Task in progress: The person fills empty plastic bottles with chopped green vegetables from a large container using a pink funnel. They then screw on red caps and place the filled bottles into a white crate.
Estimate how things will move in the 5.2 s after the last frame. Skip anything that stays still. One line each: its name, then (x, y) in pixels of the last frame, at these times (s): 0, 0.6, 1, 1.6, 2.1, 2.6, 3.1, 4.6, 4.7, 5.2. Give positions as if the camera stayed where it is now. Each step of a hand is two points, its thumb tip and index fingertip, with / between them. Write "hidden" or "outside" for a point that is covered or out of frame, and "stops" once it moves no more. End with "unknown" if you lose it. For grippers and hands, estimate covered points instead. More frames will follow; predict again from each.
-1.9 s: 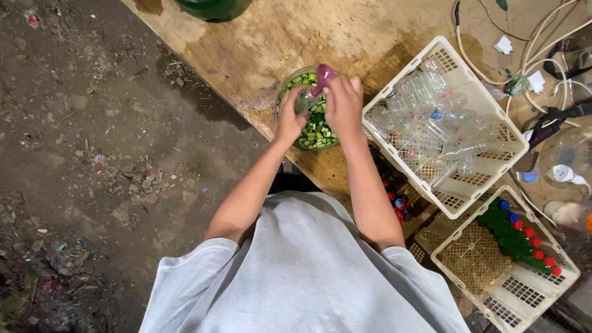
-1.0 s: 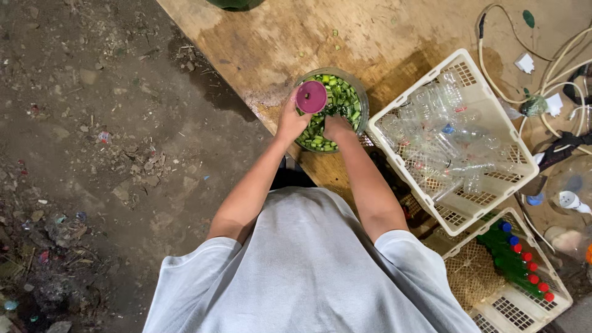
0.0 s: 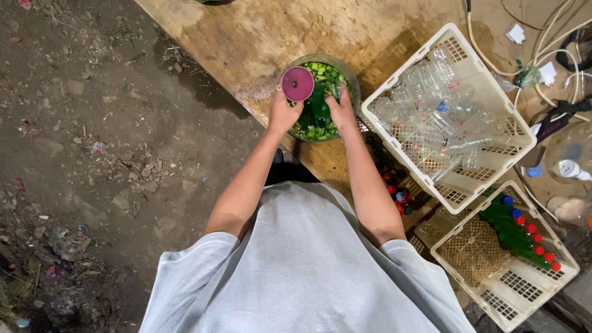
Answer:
right hand: (328, 96)/(341, 81) (316, 98)/(338, 94) (317, 107)/(327, 97) (325, 97)/(332, 85) (340, 82)/(342, 75) (335, 89)/(341, 83) (334, 93)/(338, 82) (337, 96)/(340, 88) (336, 96)/(340, 87) (334, 94)/(336, 88)

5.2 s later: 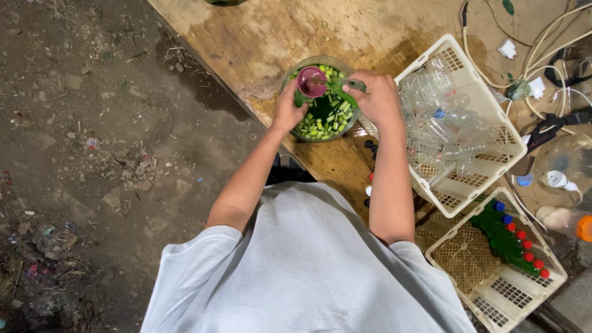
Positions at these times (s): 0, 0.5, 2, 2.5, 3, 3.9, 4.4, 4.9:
clear plastic scoop cup: (343, 88) (343, 86) (342, 86) (341, 87) (340, 86) (337, 86) (334, 85) (331, 86)
right hand: (344, 88)/(345, 82) (344, 87)/(346, 80) (349, 87)/(344, 85) (352, 89)/(344, 83) stops

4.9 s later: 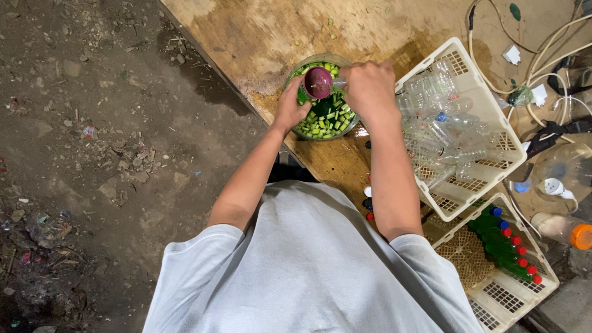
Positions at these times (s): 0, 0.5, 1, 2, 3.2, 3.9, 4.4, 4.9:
pink funnel: (318, 82) (319, 83) (317, 83) (320, 80) (318, 112) stops
small plastic bottle: (303, 95) (304, 95) (303, 94) (302, 92) (306, 88) (378, 144) (395, 192) (398, 192)
clear plastic scoop cup: (337, 83) (341, 84) (357, 83) hidden (337, 91) (344, 110) stops
left hand: (306, 103)/(304, 73) (308, 103)/(305, 74) (309, 102)/(304, 74) (309, 103)/(307, 74) (309, 99)/(306, 74) (379, 153)/(391, 133) (389, 198)/(406, 187) (394, 196)/(409, 186)
right hand: (359, 89)/(340, 78) (355, 90)/(343, 86) (351, 83)/(362, 72) (309, 94)/(324, 59) (332, 105)/(340, 88) (386, 165)/(388, 158) (386, 210)/(387, 207) (380, 203)/(386, 196)

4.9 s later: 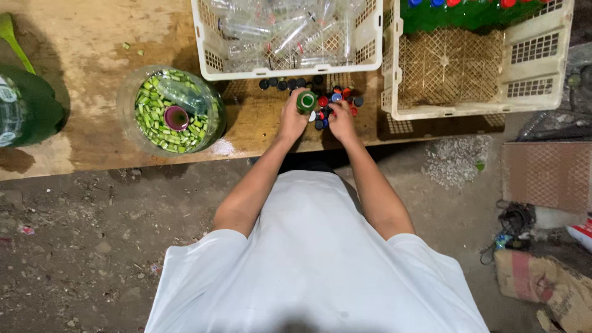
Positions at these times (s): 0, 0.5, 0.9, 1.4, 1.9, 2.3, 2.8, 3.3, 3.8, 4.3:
small plastic bottle: (306, 103) (310, 101) (312, 98) (314, 102) (305, 110) (300, 113) (302, 119) (322, 121) (345, 121) (385, 113)
red bottle cap: hidden (325, 105) (326, 89) (322, 98) (313, 105) (311, 108) (309, 113) (333, 118) (358, 115) (389, 108)
left hand: (309, 108)/(306, 89) (312, 109)/(310, 89) (313, 109)/(311, 87) (322, 108)/(316, 87) (311, 121)/(309, 96) (311, 119)/(307, 98) (317, 131)/(317, 112) (333, 129)/(329, 114) (360, 126)/(353, 112) (389, 119)/(384, 101)
right hand: (331, 115)/(330, 103) (326, 105)/(327, 101) (327, 90)/(328, 83) (321, 107)/(326, 92) (304, 106)/(320, 100) (303, 100)/(316, 112) (302, 109)/(316, 112) (325, 111)/(340, 115) (354, 106)/(364, 117) (380, 114)/(391, 107)

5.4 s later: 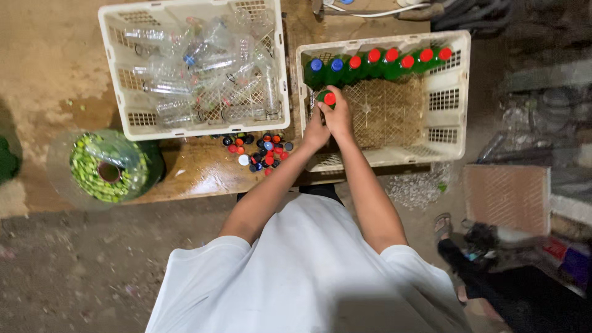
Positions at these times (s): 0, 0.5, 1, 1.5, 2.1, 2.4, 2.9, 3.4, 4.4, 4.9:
small plastic bottle: (325, 99) (333, 85) (334, 87) (333, 87) (315, 74) stops
red bottle cap: (329, 99) (333, 81) (334, 83) (333, 80) (316, 66) stops
small plastic bottle with red neck ring: hidden hidden hidden hidden hidden hidden hidden hidden (207, 67) (192, 58)
left hand: (333, 120)/(317, 101) (345, 98)/(321, 85) (345, 100)/(323, 91) (343, 95)/(325, 78) (262, 120)/(255, 107) (223, 146)/(214, 134) (188, 152)/(177, 139) (168, 116)/(157, 102) (198, 68)/(182, 61) (180, 59)/(162, 54)
right hand: (319, 104)/(329, 87) (331, 86)/(336, 70) (335, 89)/(341, 73) (333, 78)/(339, 72) (257, 108)/(254, 102) (216, 133)/(212, 128) (176, 139)/(173, 137) (188, 96)/(186, 94) (220, 73)/(218, 73) (219, 56)/(216, 54)

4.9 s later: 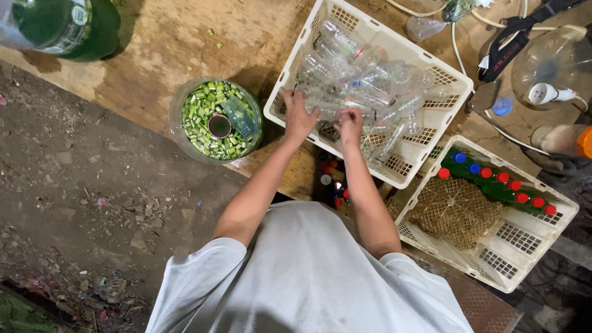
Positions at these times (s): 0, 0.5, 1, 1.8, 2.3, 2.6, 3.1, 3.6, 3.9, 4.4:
pink funnel: (219, 126) (219, 126) (219, 126) (221, 134) (205, 134) (177, 135) (171, 141) (183, 136) stops
clear plastic scoop cup: (240, 116) (240, 116) (240, 116) (240, 116) (240, 116) (240, 116) (240, 116) (227, 119) (236, 118) (237, 121)
small plastic bottle with red neck ring: (324, 107) (303, 136) (224, 158) (162, 162) (159, 158) (182, 149) (195, 145) (187, 152) stops
left hand: (318, 107)/(305, 94) (310, 138)/(296, 110) (233, 154)/(224, 145) (170, 161)/(148, 149) (171, 159)/(148, 145) (195, 153)/(172, 134) (203, 148)/(183, 130) (196, 150)/(174, 132) (194, 151)/(173, 133) (196, 153)/(177, 136)
right hand: (343, 115)/(343, 112) (308, 115)/(309, 111) (242, 139)/(236, 136) (231, 135)/(228, 123) (210, 129)/(207, 123) (185, 132)/(177, 123) (178, 134)/(182, 129) (223, 135)/(237, 112) (233, 133)/(242, 108) (232, 131)/(243, 107)

